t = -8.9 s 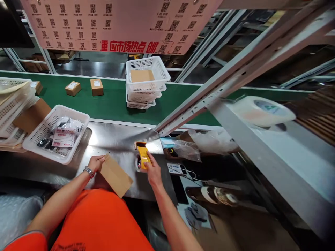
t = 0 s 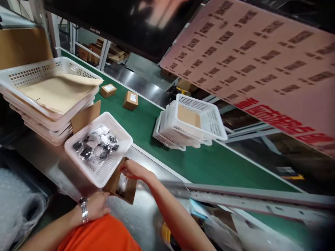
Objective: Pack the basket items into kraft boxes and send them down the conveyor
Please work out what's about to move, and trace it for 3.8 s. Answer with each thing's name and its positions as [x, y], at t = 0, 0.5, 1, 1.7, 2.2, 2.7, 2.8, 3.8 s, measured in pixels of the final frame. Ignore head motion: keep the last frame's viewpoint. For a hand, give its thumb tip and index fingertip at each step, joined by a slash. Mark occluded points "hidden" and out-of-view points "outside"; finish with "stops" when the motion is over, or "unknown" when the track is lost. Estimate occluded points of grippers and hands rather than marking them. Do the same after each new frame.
handful of bagged black parts: [94, 142] [95, 141] [108, 152] [133, 173] [125, 178] stops
left hand: [109, 210]/[112, 195] [100, 188]/[97, 185] [100, 187]/[96, 185] [98, 181]/[97, 173] [91, 162]/[109, 150] [100, 158]/[99, 159] [100, 158]/[99, 160] [100, 151]/[101, 151]
right hand: [122, 172]/[117, 172] [92, 160]/[88, 140] unknown

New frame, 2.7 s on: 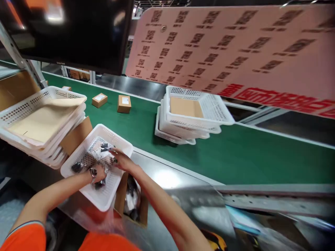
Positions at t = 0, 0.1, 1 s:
left hand: [102, 175]/[102, 177] [102, 176]/[102, 178] [98, 170]/[100, 169]
right hand: [116, 167]/[108, 151] [115, 166]/[105, 149] [116, 153]/[114, 154]

